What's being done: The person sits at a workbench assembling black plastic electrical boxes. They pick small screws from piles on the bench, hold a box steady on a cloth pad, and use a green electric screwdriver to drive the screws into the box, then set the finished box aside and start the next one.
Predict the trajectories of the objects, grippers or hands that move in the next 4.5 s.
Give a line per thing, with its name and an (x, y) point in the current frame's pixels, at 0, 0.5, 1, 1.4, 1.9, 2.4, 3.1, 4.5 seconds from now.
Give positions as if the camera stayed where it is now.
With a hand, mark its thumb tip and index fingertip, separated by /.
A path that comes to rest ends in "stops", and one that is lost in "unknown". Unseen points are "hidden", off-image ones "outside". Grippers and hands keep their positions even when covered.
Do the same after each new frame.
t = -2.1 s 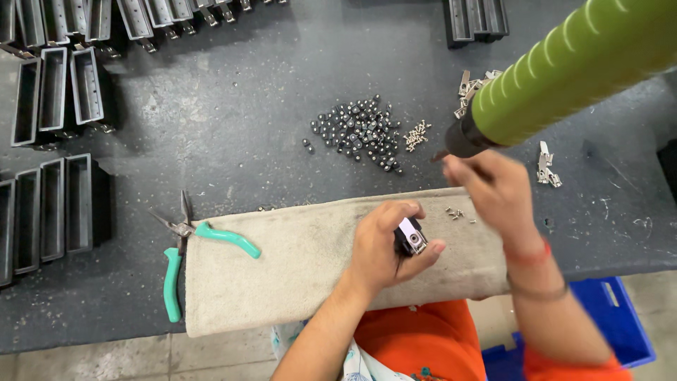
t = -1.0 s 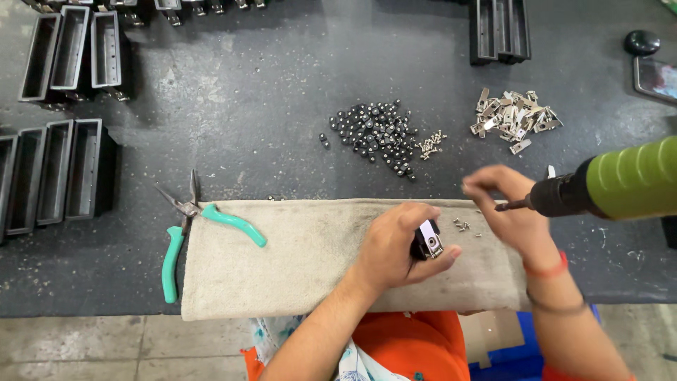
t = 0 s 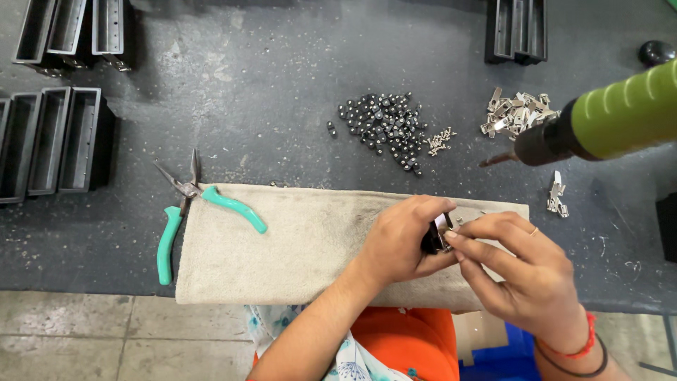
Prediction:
green electric screwdriver: (608, 119) (608, 119) (608, 119) (651, 187) (610, 262) (607, 262) (574, 244) outside
black plastic box: (436, 235) (419, 239) (428, 239) (435, 237) (436, 236) (437, 236) (433, 229) (467, 235)
left hand: (462, 250)/(447, 202) (443, 254)/(431, 210) (456, 250)/(436, 209) (464, 249)/(444, 205) (468, 248)/(446, 204) (469, 250)/(447, 204) (467, 245)/(444, 199) (468, 256)/(467, 200)
right hand: (459, 253)/(453, 235) (447, 264)/(440, 244) (534, 275)/(561, 264) (647, 193)/(661, 176) (651, 264)/(641, 245) (645, 265)/(639, 242) (588, 263)/(619, 224) (486, 244)/(493, 236)

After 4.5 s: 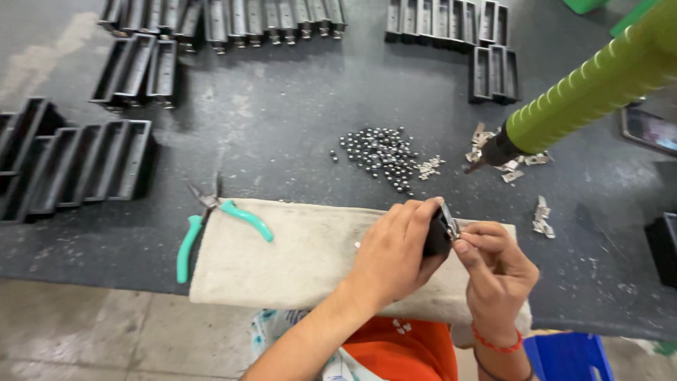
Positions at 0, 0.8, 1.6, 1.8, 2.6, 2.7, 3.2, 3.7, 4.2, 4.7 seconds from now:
black plastic box: (439, 231) (214, 65) (193, 72) stops
left hand: (441, 249)/(434, 196) (221, 74)/(210, 63) (253, 99)/(234, 75) (336, 162)/(329, 145) (410, 271)/(413, 256) (410, 272)/(413, 257) (436, 184)/(447, 162) (508, 113)/(516, 89) (494, 106)/(494, 93) (420, 60)/(424, 58)
right hand: (459, 243)/(465, 234) (528, 228)/(528, 226) (525, 237)/(525, 239) (516, 241)/(516, 242) (492, 242)/(495, 240) (491, 241)/(494, 239) (498, 247)/(501, 244) (503, 249)/(505, 247) (502, 250)/(504, 248) (498, 252)/(501, 249)

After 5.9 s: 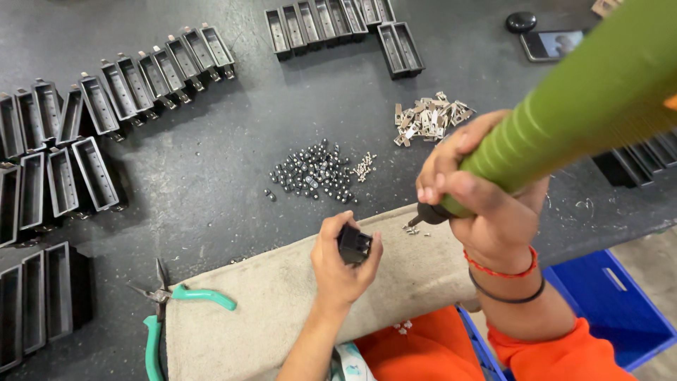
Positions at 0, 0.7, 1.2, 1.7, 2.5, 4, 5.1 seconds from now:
green electric screwdriver: (561, 111) (523, 180) (495, 179) (503, 177) (501, 169) (504, 104) (504, 104)
left hand: (379, 235)/(348, 212) (382, 239)/(351, 215) (382, 242)/(350, 212) (377, 245)/(348, 214) (375, 242)/(345, 212) (388, 257)/(357, 226) (388, 256)/(357, 226)
right hand: (458, 180)/(467, 155) (491, 222)/(460, 178) (454, 221)/(437, 184) (411, 231)/(406, 191) (397, 229)/(397, 190) (464, 133)/(458, 130) (448, 180)/(449, 165)

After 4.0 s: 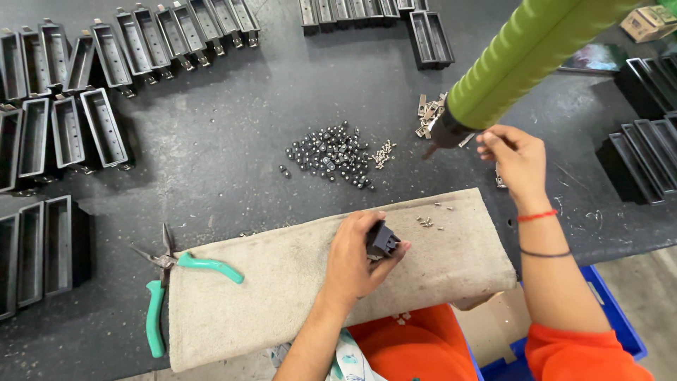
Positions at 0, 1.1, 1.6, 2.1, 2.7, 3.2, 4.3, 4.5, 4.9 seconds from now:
silver metal clip: hidden hidden (394, 235) (398, 235) (388, 240) (384, 243) (382, 244) (383, 243) (387, 239)
right hand: (488, 133)/(482, 130) (469, 177)/(473, 163) (401, 253)/(411, 244) (398, 255)/(407, 233) (395, 257)/(400, 239) (407, 249)/(404, 234) (396, 154)/(395, 147) (415, 174)/(412, 166) (401, 259)/(395, 251)

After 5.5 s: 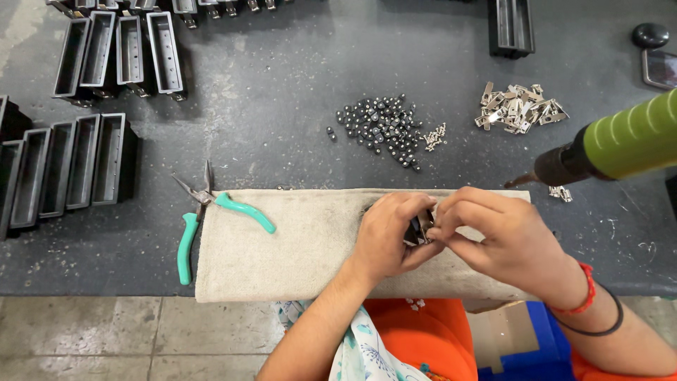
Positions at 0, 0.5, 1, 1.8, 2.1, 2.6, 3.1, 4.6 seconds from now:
green electric screwdriver: (624, 142) (624, 142) (612, 138) (595, 225) (593, 240) (584, 232) (563, 222) (518, 114)
black plastic box: (418, 229) (422, 220) (423, 220) (424, 216) (425, 212) (421, 207) (417, 205) (452, 211)
silver metal clip: (425, 224) (428, 217) (429, 218) (430, 212) (431, 207) (432, 205) (427, 207) (466, 202)
left hand: (444, 239)/(428, 200) (449, 222)/(425, 190) (452, 221)/(426, 191) (450, 222)/(429, 186) (450, 220)/(428, 182) (452, 217)/(429, 180) (449, 214)/(424, 176) (474, 235)/(464, 194)
right hand: (439, 238)/(448, 229) (469, 213)/(477, 200) (567, 148)/(586, 132) (603, 221)/(607, 204) (592, 233)/(614, 212) (572, 230)/(610, 198) (543, 227)/(579, 190) (472, 185)/(468, 178)

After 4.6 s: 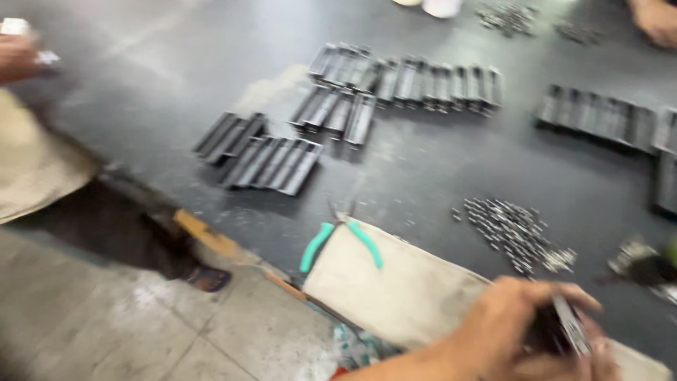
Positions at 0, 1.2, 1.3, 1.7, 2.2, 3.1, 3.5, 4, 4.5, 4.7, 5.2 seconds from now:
green electric screwdriver: (656, 270) outside outside outside outside outside outside outside stops
black plastic box: (552, 328) (499, 301) (501, 300) (506, 296) (512, 291) (511, 290) (506, 297) (492, 302) (482, 301) (481, 302) (486, 311)
left hand: (572, 363)/(571, 317) (519, 322)/(508, 276) (518, 317)/(507, 274) (522, 317)/(513, 270) (523, 315)/(519, 266) (521, 312)/(514, 265) (522, 315)/(511, 272) (509, 320)/(501, 278) (503, 319)/(493, 279) (504, 323)/(497, 282) (503, 332)/(499, 288)
right hand: (581, 318)/(579, 310) outside outside outside/(646, 299) (630, 312)/(612, 283) (617, 315)/(606, 282) (647, 315)/(637, 272) outside unknown

